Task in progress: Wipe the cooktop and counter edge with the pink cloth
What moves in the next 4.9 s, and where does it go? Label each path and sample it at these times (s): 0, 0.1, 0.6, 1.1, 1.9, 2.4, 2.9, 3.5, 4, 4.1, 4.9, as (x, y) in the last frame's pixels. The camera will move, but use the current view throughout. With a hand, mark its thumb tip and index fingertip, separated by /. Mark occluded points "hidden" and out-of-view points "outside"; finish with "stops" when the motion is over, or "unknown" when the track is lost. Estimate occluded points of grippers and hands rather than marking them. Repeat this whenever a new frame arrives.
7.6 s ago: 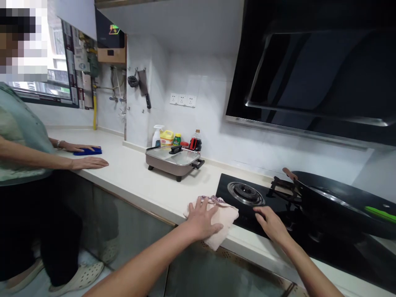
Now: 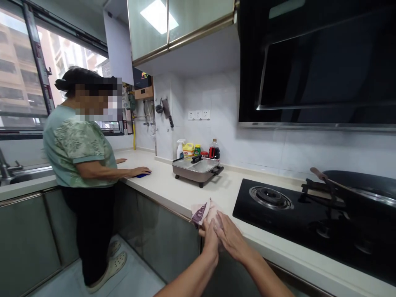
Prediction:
pink cloth: (207, 214) (207, 216) (205, 217) (210, 216) (302, 261) (390, 296) (301, 259) (201, 216) (200, 214) (200, 213) (262, 241)
right hand: (215, 230)/(214, 215) (215, 233)/(213, 217) (209, 228)/(208, 209) (212, 218)/(210, 211) (314, 279)/(305, 260) unknown

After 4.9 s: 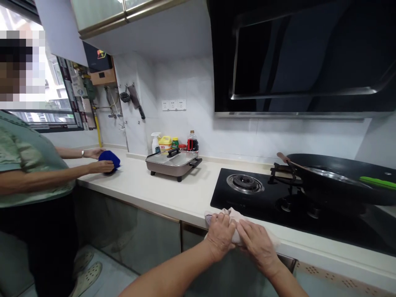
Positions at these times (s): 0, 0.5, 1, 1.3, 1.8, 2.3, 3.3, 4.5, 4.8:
pink cloth: (236, 227) (241, 230) (244, 235) (244, 236) (243, 234) (243, 233) (242, 226) (235, 224) (229, 225)
left hand: (236, 245)/(233, 221) (243, 249)/(240, 224) (244, 247)/(238, 224) (242, 246)/(239, 221) (243, 248)/(239, 221) (243, 246)/(237, 222) (244, 234)/(245, 224) (231, 241)/(234, 221) (204, 204)/(205, 199)
right hand: (237, 237)/(235, 225) (246, 241)/(241, 228) (247, 240)/(241, 228) stops

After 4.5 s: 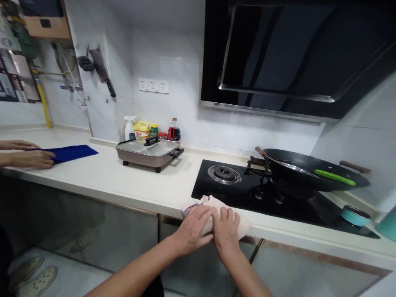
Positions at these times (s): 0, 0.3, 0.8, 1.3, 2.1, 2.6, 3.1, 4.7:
pink cloth: (214, 214) (208, 216) (281, 230) (323, 239) (273, 220) (261, 207) (238, 193) (180, 180)
left hand: (210, 232)/(214, 213) (185, 197)/(185, 192) (182, 193)/(179, 199) (182, 193)/(179, 200) (184, 196)/(181, 200) (184, 196)/(181, 201) (182, 199)/(181, 204) (193, 178)/(188, 174)
right hand: (215, 222)/(213, 209) (212, 227)/(210, 210) (289, 241)/(287, 224) (330, 249)/(328, 231) (288, 221)/(279, 203) (261, 213)/(256, 205) (228, 186)/(229, 183) (253, 209)/(252, 205)

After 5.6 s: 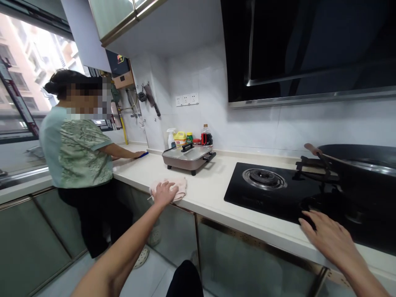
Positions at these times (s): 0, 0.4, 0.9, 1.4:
pink cloth: (217, 202) (218, 215) (215, 215) (173, 196)

